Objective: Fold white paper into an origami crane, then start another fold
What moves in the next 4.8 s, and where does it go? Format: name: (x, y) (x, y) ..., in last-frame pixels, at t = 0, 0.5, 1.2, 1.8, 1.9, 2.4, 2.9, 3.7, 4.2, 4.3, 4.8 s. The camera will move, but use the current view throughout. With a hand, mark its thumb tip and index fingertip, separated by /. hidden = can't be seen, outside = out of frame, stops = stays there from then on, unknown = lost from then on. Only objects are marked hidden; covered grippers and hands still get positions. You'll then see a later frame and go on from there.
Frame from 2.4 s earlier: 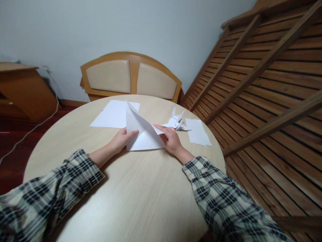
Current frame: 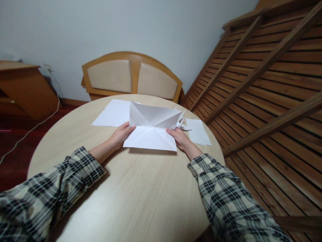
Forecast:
creased white square paper: (152, 128) (153, 128) (152, 128) (146, 124) (145, 125) (138, 126) (142, 136) (149, 151) (148, 158) stops
left hand: (138, 128)/(138, 125) (134, 128)/(136, 123) (130, 119)/(134, 118) (140, 124)/(141, 128) (139, 123)/(138, 127) (134, 122)/(133, 125) (141, 129)/(141, 131) (149, 143)/(146, 145) (146, 133)/(142, 139) stops
right hand: (165, 130)/(163, 128) (166, 131)/(164, 129) (170, 130)/(169, 127) (166, 135)/(159, 130) (165, 135)/(158, 130) (156, 145)/(147, 136) (160, 128)/(158, 123) (154, 136)/(159, 124) (150, 142)/(154, 127) (151, 140)/(153, 128) (153, 135)/(152, 134)

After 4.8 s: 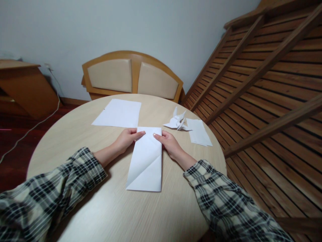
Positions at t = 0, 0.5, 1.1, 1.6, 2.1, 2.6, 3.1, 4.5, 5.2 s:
creased white square paper: (146, 158) (149, 157) (146, 161) (148, 161) (149, 159) (148, 161) (149, 157) (143, 158) (157, 124)
left hand: (146, 134)/(144, 137) (146, 131)/(145, 135) (147, 132)/(144, 136) (147, 132)/(146, 135) (146, 133)/(145, 137) (146, 132)/(144, 138) (145, 134)/(146, 137) (145, 132)/(145, 132) (132, 122)/(138, 130)
right hand: (153, 135)/(152, 134) (154, 135)/(154, 133) (153, 135)/(155, 136) (155, 133)/(159, 137) (156, 134)/(155, 127) (156, 133)/(160, 134) (158, 131)/(163, 133) (155, 134)/(160, 136) (177, 122)/(178, 128)

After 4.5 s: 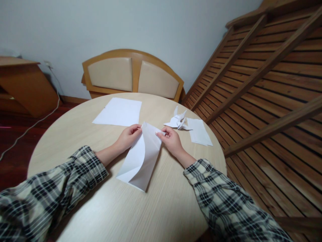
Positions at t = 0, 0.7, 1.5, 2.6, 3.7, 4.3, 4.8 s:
creased white square paper: (143, 157) (157, 124) (155, 120) (153, 119) (153, 122) (153, 124) (152, 127)
left hand: (146, 131)/(145, 131) (132, 120)/(139, 129) (143, 126)/(143, 128) (139, 123)/(139, 125) (139, 126)/(138, 127) (141, 127)/(131, 112) (138, 122)/(138, 121)
right hand: (156, 133)/(161, 135) (178, 122)/(179, 127) (173, 122)/(171, 122) (167, 125)/(169, 125) (171, 124)/(171, 123) (169, 125)/(169, 123) (166, 127)/(166, 126)

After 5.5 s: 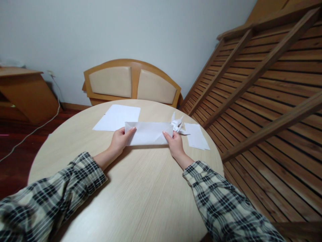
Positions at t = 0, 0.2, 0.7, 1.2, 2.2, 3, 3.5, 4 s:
right hand: (163, 132)/(163, 131) (164, 132)/(163, 132) (163, 132)/(163, 132) (163, 133)/(163, 131) (167, 129)/(170, 128) (167, 129)/(170, 133) stops

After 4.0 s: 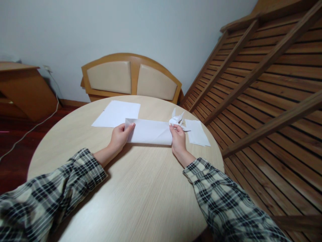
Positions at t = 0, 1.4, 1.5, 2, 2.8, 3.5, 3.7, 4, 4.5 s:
creased white square paper: (149, 132) (149, 133) (146, 133) (154, 158) (155, 134) (151, 131) stops
left hand: (134, 125)/(132, 131) (134, 125)/(129, 131) (134, 124)/(131, 129) (144, 140)/(139, 142) (148, 133)/(149, 135) (149, 136)/(149, 137) stops
right hand: (170, 125)/(171, 128) (167, 127)/(168, 131) (166, 128)/(167, 132) (159, 134)/(156, 142) (160, 129)/(159, 130) (156, 131)/(159, 138) stops

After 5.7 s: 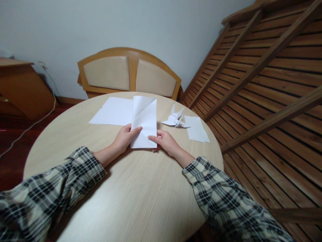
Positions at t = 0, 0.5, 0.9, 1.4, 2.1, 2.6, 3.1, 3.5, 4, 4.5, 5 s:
creased white square paper: (144, 122) (145, 123) (144, 121) (145, 122) (145, 121) (149, 125) (149, 125) (148, 128) (149, 128) (149, 128) (147, 131)
left hand: (143, 128)/(142, 129) (144, 129)/(144, 129) (145, 131)/(144, 128) (145, 132)/(144, 128) (146, 132)/(144, 128) (149, 136)/(147, 132) (148, 135)/(147, 131) (140, 125)/(138, 131) (137, 122)/(136, 129) (139, 125)/(137, 131) (141, 126)/(141, 130)
right hand: (147, 137)/(148, 136) (147, 138)/(148, 136) (148, 138)/(148, 136) (148, 140)/(148, 136) (148, 139)/(148, 136) (149, 137)/(149, 135) (153, 130)/(152, 135) (151, 132)/(152, 136) (152, 133)/(152, 137) (153, 132)/(153, 136) (150, 135)/(151, 138)

